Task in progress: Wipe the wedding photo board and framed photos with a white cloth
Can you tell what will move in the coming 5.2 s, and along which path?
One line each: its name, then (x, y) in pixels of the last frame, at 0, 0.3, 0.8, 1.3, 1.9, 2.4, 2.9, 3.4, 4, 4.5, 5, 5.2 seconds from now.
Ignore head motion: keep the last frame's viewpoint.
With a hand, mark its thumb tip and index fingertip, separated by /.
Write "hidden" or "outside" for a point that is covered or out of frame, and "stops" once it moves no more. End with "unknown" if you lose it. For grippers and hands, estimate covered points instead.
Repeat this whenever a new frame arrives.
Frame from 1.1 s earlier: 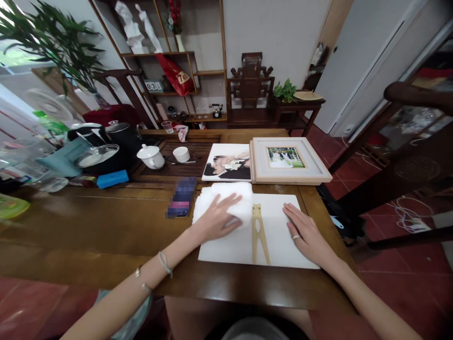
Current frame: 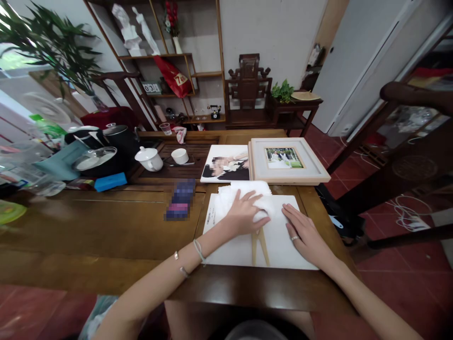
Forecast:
white cloth: (243, 202) (252, 217) (254, 225) (260, 250) (261, 212) (254, 202) (221, 243) (224, 203) (221, 243) (221, 207) (222, 236) (223, 206)
left hand: (268, 222)/(262, 215) (285, 246)/(273, 237) (283, 245)/(274, 241) (293, 271)/(285, 259) (274, 216)/(273, 216) (258, 212)/(266, 214) (235, 267)/(237, 264) (241, 219)/(237, 223) (230, 263)/(233, 267) (232, 221)/(237, 219) (237, 254)/(241, 250) (237, 219)/(238, 220)

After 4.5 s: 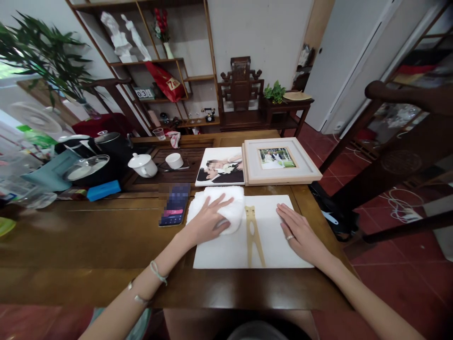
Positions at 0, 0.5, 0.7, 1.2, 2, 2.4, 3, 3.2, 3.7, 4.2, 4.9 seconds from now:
white cloth: (216, 210) (218, 240) (218, 209) (221, 243) (241, 257) (245, 204) (258, 257) (255, 229) (262, 201) (222, 210) (214, 208)
left hand: (227, 224)/(232, 222) (233, 256)/(237, 252) (233, 222)/(234, 222) (236, 259)/(238, 259) (257, 282)/(258, 282) (264, 216)/(264, 216) (293, 298)/(281, 277) (269, 246)/(272, 236) (270, 214)/(279, 213) (222, 228)/(233, 232) (223, 226)/(230, 225)

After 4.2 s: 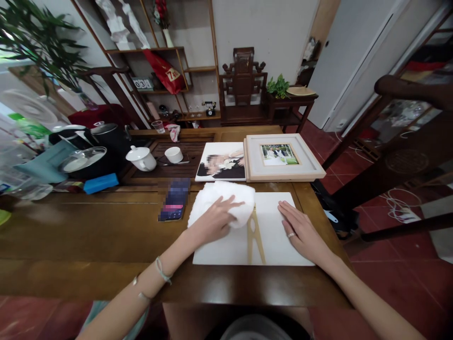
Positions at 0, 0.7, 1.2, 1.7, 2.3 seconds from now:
white cloth: (222, 206) (215, 204) (210, 255) (187, 254) (155, 259)
left hand: (223, 224)/(234, 228) (223, 222)/(230, 221) (213, 284)/(221, 291) (180, 279)/(206, 255) (171, 287)/(172, 283)
right hand: (284, 222)/(276, 206) (284, 223)/(276, 206) (281, 226)/(276, 205) (254, 265)/(243, 233) (252, 266)/(245, 237)

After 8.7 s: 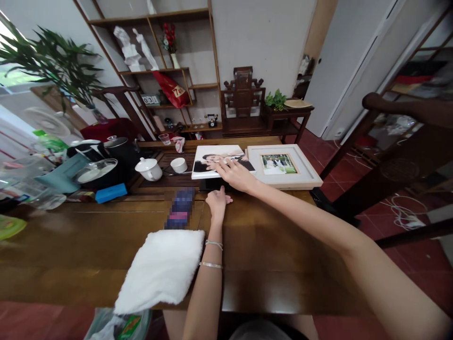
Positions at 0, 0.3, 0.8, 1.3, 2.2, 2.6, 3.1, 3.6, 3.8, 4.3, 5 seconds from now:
framed wedding photo with green garden: (280, 164) (280, 164) (280, 164) (280, 164) (280, 164) (280, 163) (275, 195) (260, 232) stops
left hand: (223, 185)/(227, 191) (204, 182)/(212, 183) (213, 188)/(202, 184) (213, 187)/(195, 181) (249, 169)/(246, 173) (256, 169)/(251, 165) (235, 206)/(227, 213) (221, 245)/(216, 254) (221, 245)/(215, 252) (196, 272)/(202, 252) (173, 281)/(176, 288)
right hand: (225, 172)/(214, 164) (221, 177)/(211, 169) (222, 177)/(214, 169) (224, 180)/(216, 171) (310, 165)/(318, 169) (309, 166)/(312, 170) (315, 205)/(324, 215) (301, 242)/(312, 253) (300, 242)/(309, 253) (289, 224)/(286, 209) (292, 223)/(283, 210)

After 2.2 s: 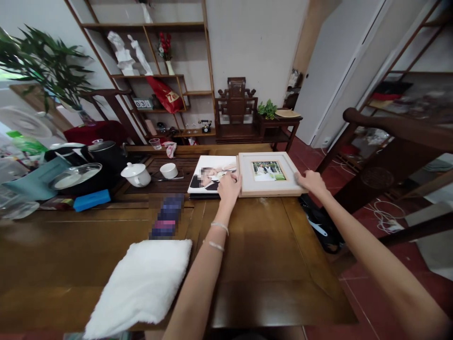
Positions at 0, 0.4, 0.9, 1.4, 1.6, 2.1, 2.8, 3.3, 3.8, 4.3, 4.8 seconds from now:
white cloth: (142, 283) (142, 283) (142, 283) (142, 283) (142, 283) (142, 283) (148, 277) (205, 230) (212, 217) (215, 242) (216, 248)
framed wedding photo with green garden: (269, 171) (269, 170) (263, 203) (249, 240) stops
left hand: (239, 176)/(235, 180) (246, 176)/(241, 172) (223, 214)/(215, 221) (209, 256)/(203, 265) (209, 255)/(202, 263) (179, 286)/(186, 264) (155, 297)/(157, 305) (207, 248)/(214, 242) (210, 233)/(225, 224) (219, 267)/(227, 258) (226, 277)/(232, 268)
right hand: (297, 173)/(304, 177) (295, 174)/(299, 177) (301, 212)/(309, 221) (289, 250)/(299, 260) (287, 250)/(296, 260) (277, 231)/(274, 216) (280, 230)/(271, 217) (279, 234)/(265, 224) (282, 239)/(264, 224) (280, 236)/(263, 223) (279, 234)/(264, 222)

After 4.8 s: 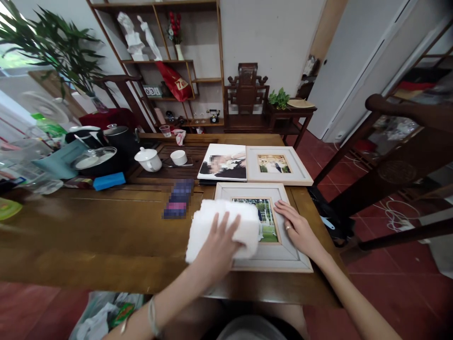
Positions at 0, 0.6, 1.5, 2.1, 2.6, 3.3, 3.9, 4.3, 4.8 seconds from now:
white cloth: (224, 230) (226, 200) (234, 210) (223, 210) (243, 260) (258, 194) (221, 257) (225, 199) (253, 246)
left hand: (233, 257)/(239, 249) (237, 213)/(242, 204) (248, 229)/(252, 222) (238, 223)/(239, 212) (266, 294)/(271, 278) (267, 209)/(274, 204) (238, 292)/(238, 284) (242, 213)/(241, 205) (279, 270)/(276, 259)

